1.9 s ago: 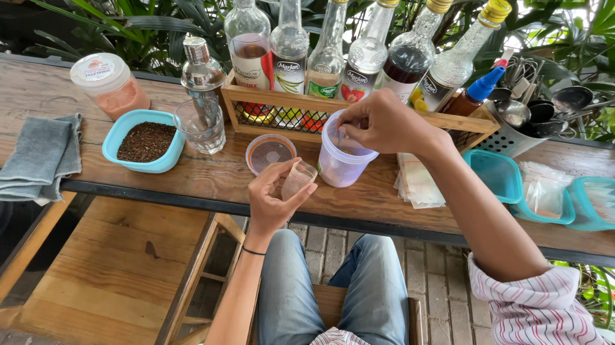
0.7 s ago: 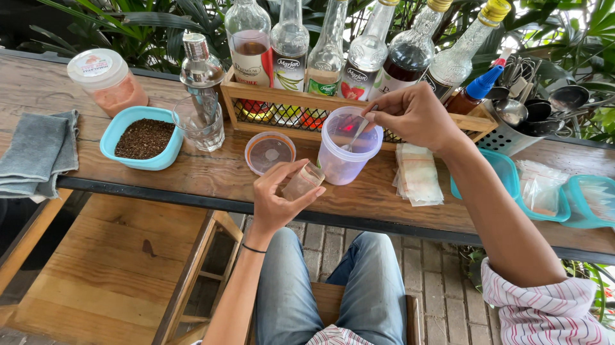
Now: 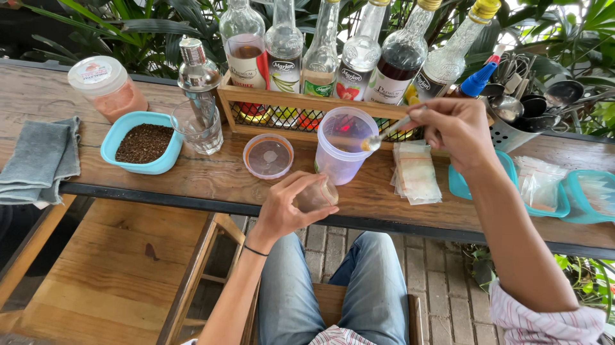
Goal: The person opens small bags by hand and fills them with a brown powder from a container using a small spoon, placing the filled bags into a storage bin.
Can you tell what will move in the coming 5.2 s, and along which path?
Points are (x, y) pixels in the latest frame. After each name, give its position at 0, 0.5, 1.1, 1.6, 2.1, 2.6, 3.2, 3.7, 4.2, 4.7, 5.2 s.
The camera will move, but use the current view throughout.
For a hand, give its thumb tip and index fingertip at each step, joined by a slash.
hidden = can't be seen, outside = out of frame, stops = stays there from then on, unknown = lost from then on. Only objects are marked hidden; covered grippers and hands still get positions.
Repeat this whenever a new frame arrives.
small metal spoon: (384, 134) (370, 181) (345, 189) (345, 191) (271, 163) (267, 163) (268, 160) (278, 163) stops
small clear zip bag: (316, 195) (320, 198) (318, 197) (312, 192) (223, 175) (226, 178) (226, 180) (301, 190) (386, 179) (377, 182) (383, 182)
left hand: (335, 206)/(326, 176) (338, 215)/(331, 180) (336, 210)/(330, 178) (332, 201)/(323, 174) (222, 167)/(228, 156) (210, 167)/(222, 155) (203, 167)/(228, 157) (280, 173)/(317, 174) (388, 194)/(387, 190) (375, 191)/(378, 186) (376, 193)/(380, 190)
right hand: (414, 115)/(408, 108) (395, 167)/(391, 160) (355, 187)/(352, 182) (369, 198)/(361, 198) (291, 173)/(282, 166) (279, 177)/(272, 174) (287, 182)/(275, 174) (317, 204)/(308, 187) (402, 187)/(400, 183) (403, 187)/(398, 184) (395, 195)/(396, 192)

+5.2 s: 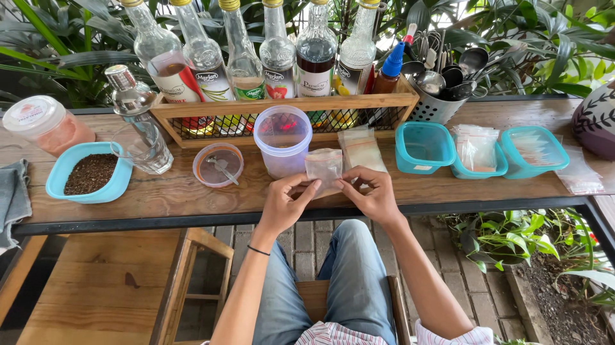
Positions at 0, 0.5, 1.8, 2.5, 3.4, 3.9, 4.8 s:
small clear zip bag: (324, 172) (325, 172) (329, 178) (323, 186) (324, 195) (413, 134) (428, 135)
left hand: (318, 183)/(323, 180) (318, 182)/(323, 180) (322, 189)/(319, 185) (316, 184)/(317, 179) (311, 178)/(316, 182) (408, 121)/(406, 118) (418, 122)/(418, 124)
right hand: (337, 182)/(338, 179) (338, 181)/(340, 180) (340, 181)/(338, 178) (323, 183)/(324, 173) (333, 172)/(331, 167) (434, 120)/(431, 115) (445, 127)/(445, 126)

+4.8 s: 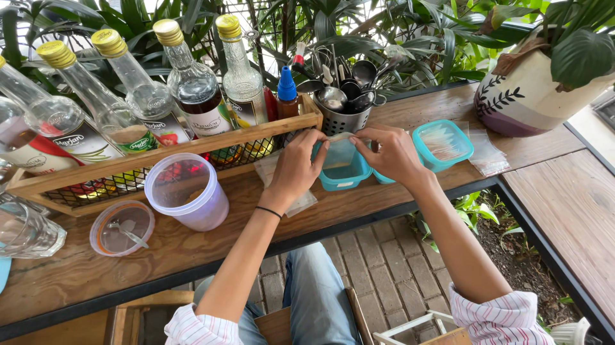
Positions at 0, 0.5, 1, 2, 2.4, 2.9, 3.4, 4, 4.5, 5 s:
small clear zip bag: hidden hidden hidden hidden hidden (277, 193) (277, 193) (282, 200) (283, 201) (291, 196)
left hand: (325, 141)/(326, 143) (327, 142)/(327, 145) (331, 155)/(331, 148) (322, 149)/(317, 139) (278, 181)/(281, 167) (268, 208)/(269, 191) (268, 210)/(269, 194) (279, 220)/(283, 213) (287, 215)/(284, 206) (276, 207)/(279, 200)
right hand: (354, 140)/(354, 139) (353, 140)/(352, 136) (350, 147)/(348, 144) (359, 140)/(354, 133) (345, 193)/(339, 187) (274, 216)/(270, 198) (276, 208)/(268, 201) (293, 196)/(281, 192) (288, 198)/(279, 194) (302, 189)/(286, 189)

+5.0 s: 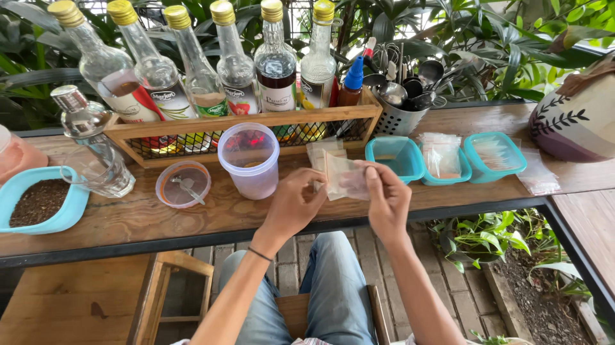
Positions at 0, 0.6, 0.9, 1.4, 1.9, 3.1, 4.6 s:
small clear zip bag: (345, 178) (269, 211) (240, 217) (226, 207) (212, 209) (219, 237) (136, 254)
left hand: (328, 187)/(330, 182) (244, 217)/(250, 209) (219, 225)/(221, 217) (219, 224)/(218, 216) (223, 226)/(217, 221) (211, 226)/(220, 222) (169, 267)/(143, 221)
right hand: (363, 171)/(347, 169) (290, 189)/(279, 191) (258, 206)/(258, 196) (223, 231)/(217, 220) (221, 236)/(214, 225) (232, 227)/(231, 221) (198, 220)/(198, 201)

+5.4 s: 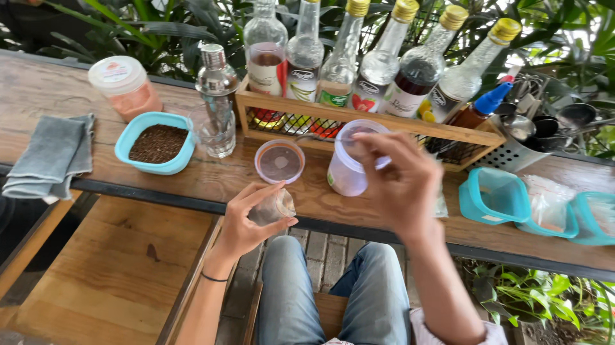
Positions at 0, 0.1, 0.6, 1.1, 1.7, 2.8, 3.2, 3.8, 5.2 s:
small metal spoon: (325, 139) (362, 128) (373, 153) (366, 159) (369, 155) (405, 162) (376, 197) (343, 193) (387, 147)
small clear zip bag: (272, 206) (288, 202) (325, 194) (328, 196) (326, 197) (325, 206) (327, 209) (318, 200) (328, 202)
left hand: (297, 220)/(287, 183) (309, 213)/(300, 178) (339, 202)/(330, 174) (339, 203)/(333, 173) (337, 205)/(331, 173) (342, 224)/(339, 188) (343, 229)/(340, 189) (339, 213)/(329, 177) (343, 219)/(338, 184)
right hand: (360, 143)/(356, 139) (401, 133)/(400, 127) (380, 140)/(376, 132) (365, 155)/(354, 149) (378, 146)/(367, 141) (440, 145)/(438, 144) (403, 184)/(402, 182) (359, 190)/(358, 186) (391, 135)/(386, 126)

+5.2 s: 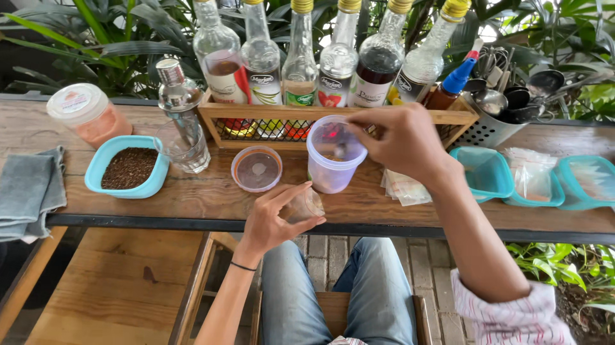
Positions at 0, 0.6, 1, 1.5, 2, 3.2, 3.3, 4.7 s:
small metal spoon: (350, 143) (333, 147) (323, 150) (336, 138) (364, 142) (302, 191) (302, 195) hidden
small clear zip bag: (304, 204) (302, 203) (302, 204) (301, 205) (297, 203) (283, 200) (283, 199) (300, 203)
left hand: (322, 219)/(311, 185) (322, 218)/(311, 188) (321, 216)/(310, 185) (320, 217)/(311, 184) (318, 218)/(309, 180) (301, 212)/(294, 179) (302, 213)/(296, 180) (316, 212)/(312, 184)
right hand: (355, 129)/(348, 120) (318, 152)/(311, 149) (320, 145)/(312, 143) (352, 118)/(350, 109) (392, 120)/(393, 115) (316, 191)/(314, 187) (316, 198)/(310, 198) (321, 154)/(312, 152)

